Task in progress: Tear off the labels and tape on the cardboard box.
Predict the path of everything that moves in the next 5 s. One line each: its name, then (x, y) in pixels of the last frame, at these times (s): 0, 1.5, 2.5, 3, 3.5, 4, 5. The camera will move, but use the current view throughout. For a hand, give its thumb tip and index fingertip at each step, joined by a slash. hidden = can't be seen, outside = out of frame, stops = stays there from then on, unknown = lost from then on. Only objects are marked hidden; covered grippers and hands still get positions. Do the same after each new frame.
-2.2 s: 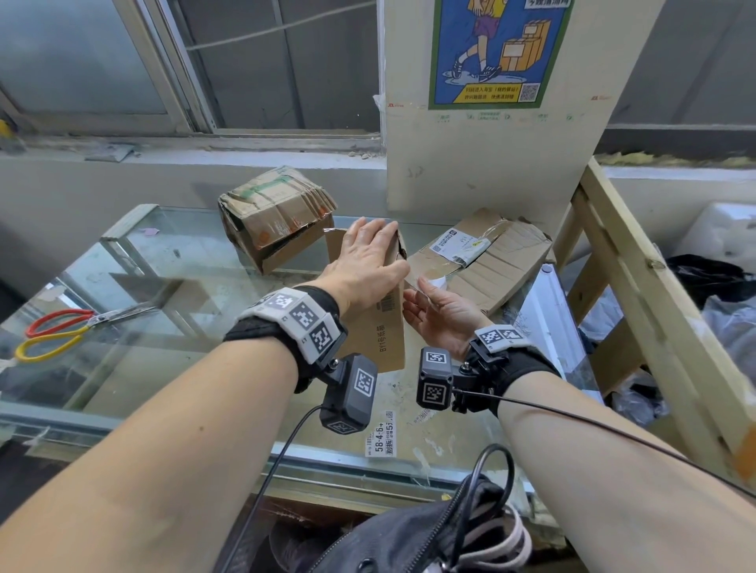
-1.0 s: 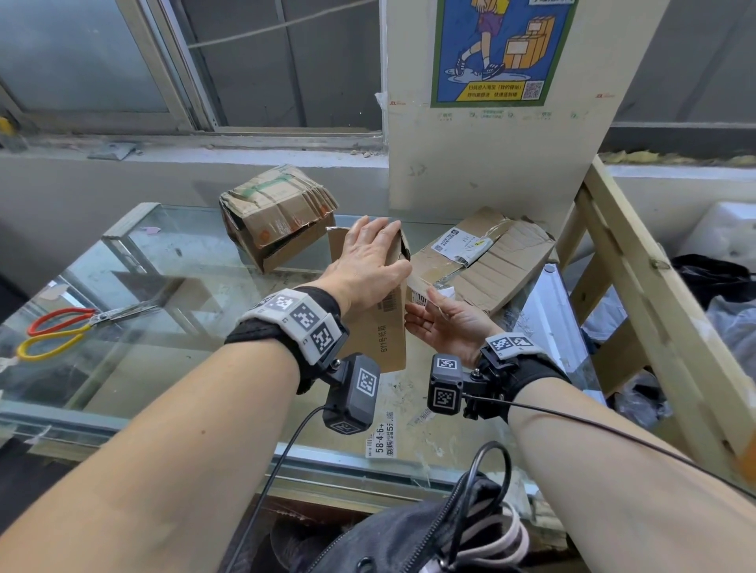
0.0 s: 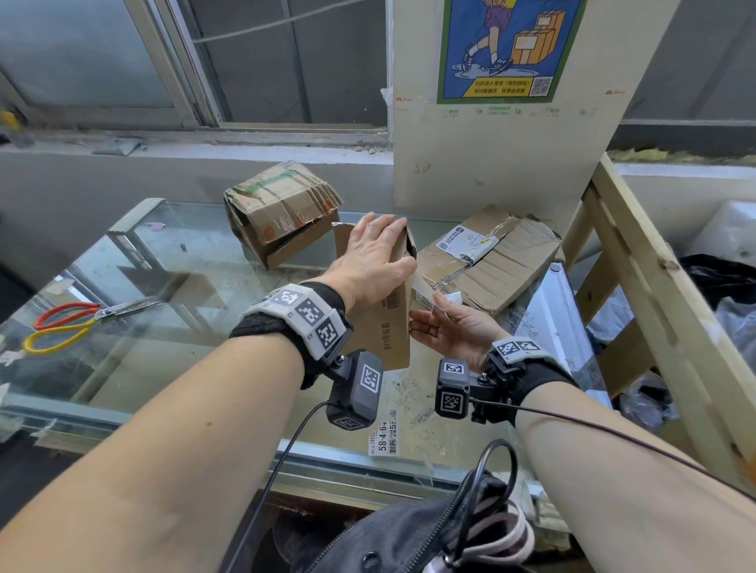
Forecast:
small brown cardboard box: (380, 302) (380, 302) (369, 285) stops
white label with tape strip: (441, 297) (447, 276) (415, 277) (399, 258) (394, 280) stops
left hand: (407, 257)/(401, 217) (411, 256)/(400, 218) (397, 278)/(407, 215) (375, 266)/(377, 233) (373, 277)/(376, 241) (385, 271)/(375, 240) (377, 276)/(372, 235)
right hand: (432, 292)/(416, 303) (467, 278)/(448, 261) (421, 281)/(422, 273) (395, 260)/(405, 256) (396, 281)/(413, 283) (392, 267)/(409, 265) (402, 263)/(419, 258)

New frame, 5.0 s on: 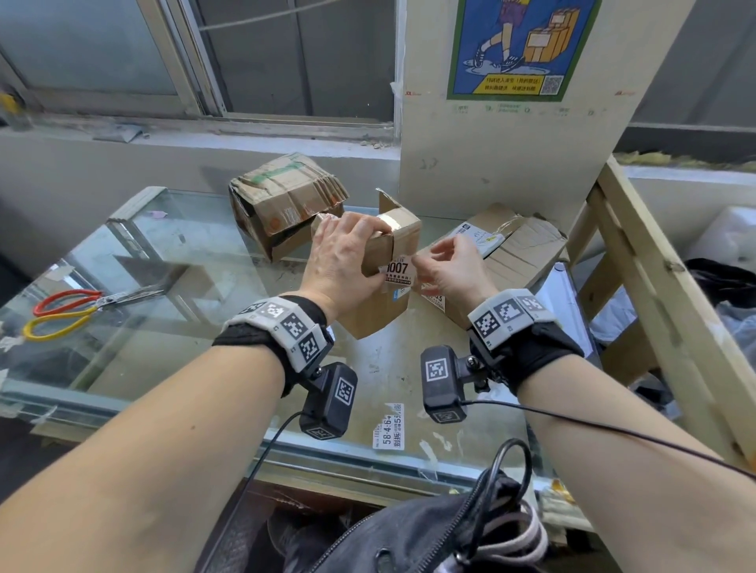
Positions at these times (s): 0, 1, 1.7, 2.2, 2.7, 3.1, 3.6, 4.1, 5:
small brown cardboard box: (376, 276) (394, 298) (373, 319) (365, 320) (371, 321) stops
white label with tape strip: (399, 272) (385, 267) (363, 283) (349, 286) (351, 282) (352, 284) (354, 285) (356, 284) (360, 282)
left hand: (386, 270)/(382, 229) (380, 325)/(370, 213) (371, 339)/(362, 261) (362, 335)/(351, 267) (358, 337)/(351, 254) (360, 341)/(349, 257) (358, 341)/(351, 259) stops
right hand: (411, 258)/(427, 253) (371, 250)/(384, 261) (349, 297)/(377, 294) (335, 278)/(360, 293) (347, 281)/(363, 297) (347, 284)/(366, 298) (346, 282)/(367, 296) (349, 281)/(371, 296) (359, 277)/(377, 291)

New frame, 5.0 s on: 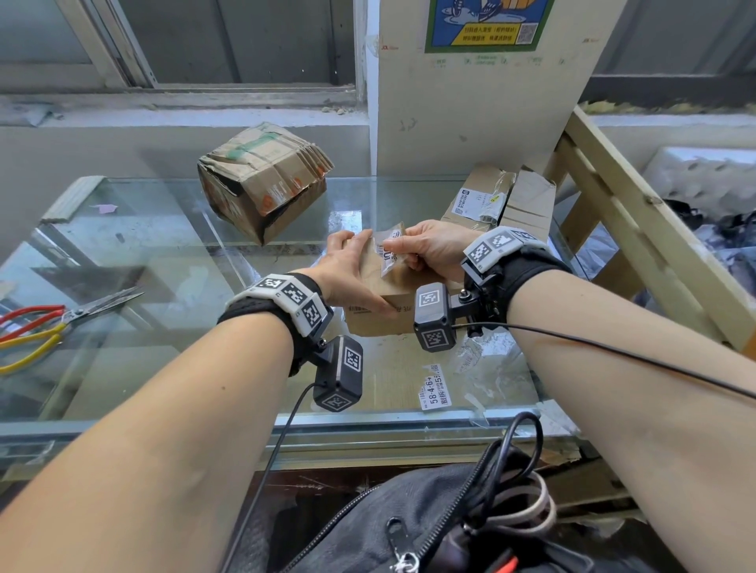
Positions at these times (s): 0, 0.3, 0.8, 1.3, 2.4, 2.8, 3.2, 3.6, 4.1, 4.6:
white label with tape strip: (387, 249) (390, 248) (394, 246) (398, 245) (402, 243) (404, 242) (404, 242) (402, 240) (399, 244) (399, 246)
left hand: (392, 312)/(365, 230) (393, 311)/(365, 229) (392, 311)/(364, 230) (392, 310)/(364, 229) (393, 311)/(366, 230) (393, 311)/(367, 229) (391, 313)/(366, 227) (409, 313)/(380, 224) stops
right hand: (383, 244)/(409, 255) (384, 242)/(411, 252) (388, 240)/(412, 257) (390, 237)/(415, 250) (397, 231)/(408, 243) (399, 229)/(409, 239) (399, 229)/(404, 236) (398, 233)/(408, 239) (391, 249)/(403, 260) (386, 251)/(407, 262)

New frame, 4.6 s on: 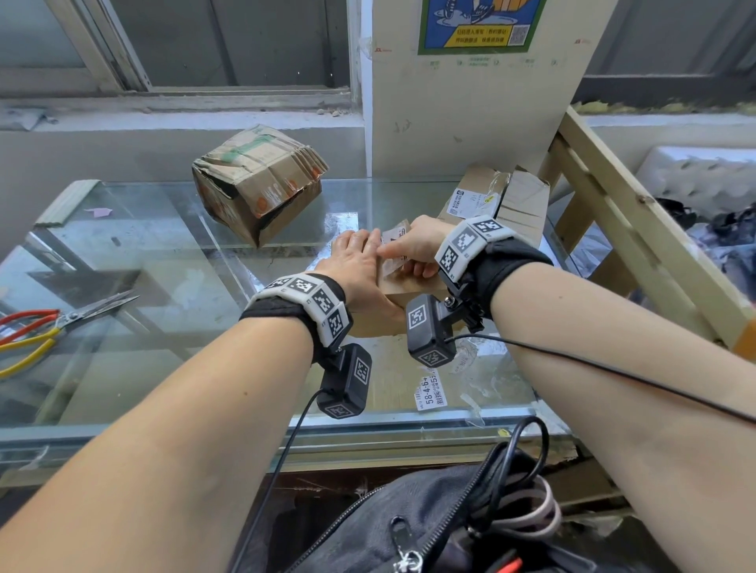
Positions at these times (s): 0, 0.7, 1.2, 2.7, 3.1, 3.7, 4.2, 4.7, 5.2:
white label with tape strip: (393, 247) (407, 249) (407, 249) (413, 246) (415, 245) stops
right hand: (380, 252)/(401, 263) (391, 246)/(404, 257) (394, 243)/(403, 252) (399, 238)/(409, 244) (403, 237)/(416, 242) (407, 237)/(419, 242) (410, 236)/(420, 238) stops

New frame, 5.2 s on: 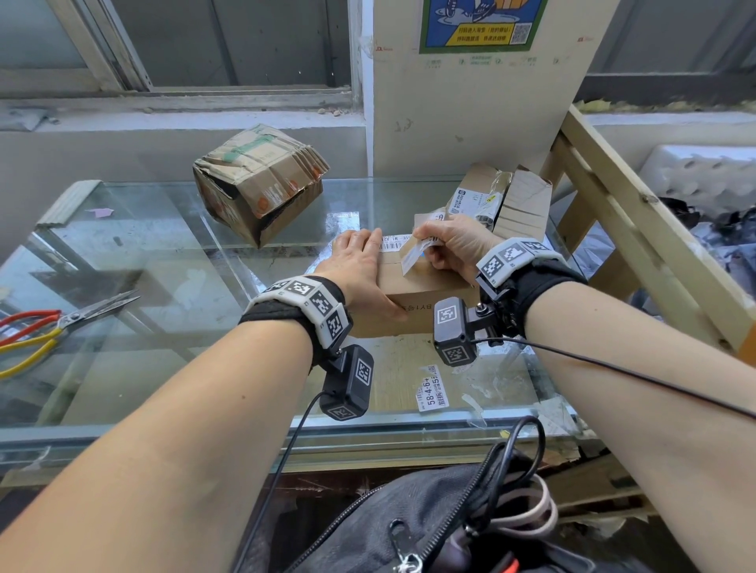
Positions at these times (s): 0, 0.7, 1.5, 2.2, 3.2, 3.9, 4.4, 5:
white label with tape strip: (422, 243) (421, 246) (412, 252) (407, 267) (401, 256) (406, 250) (414, 245) (419, 240)
left hand: (405, 314)/(377, 226) (405, 314)/(376, 225) (405, 313)/(376, 225) (405, 312)/(376, 227) (412, 286)/(374, 228) stops
right hand: (412, 235)/(424, 234) (415, 239)/(418, 234) (410, 224)/(420, 240) (392, 256)/(413, 236) (387, 260)/(402, 269) (396, 249)/(398, 257) (402, 242)/(405, 251) (408, 242)/(411, 248)

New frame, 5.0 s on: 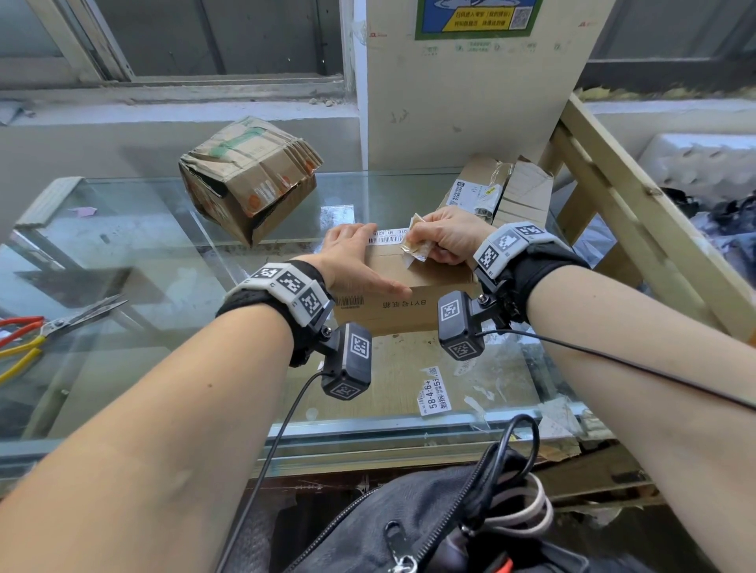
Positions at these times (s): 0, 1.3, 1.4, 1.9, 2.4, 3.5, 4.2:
right hand: (407, 242)/(410, 248) (415, 234)/(425, 234) (416, 233)/(426, 233) (421, 232)/(429, 231) (424, 229)/(436, 228) (398, 250)/(414, 244) (386, 260)/(413, 253)

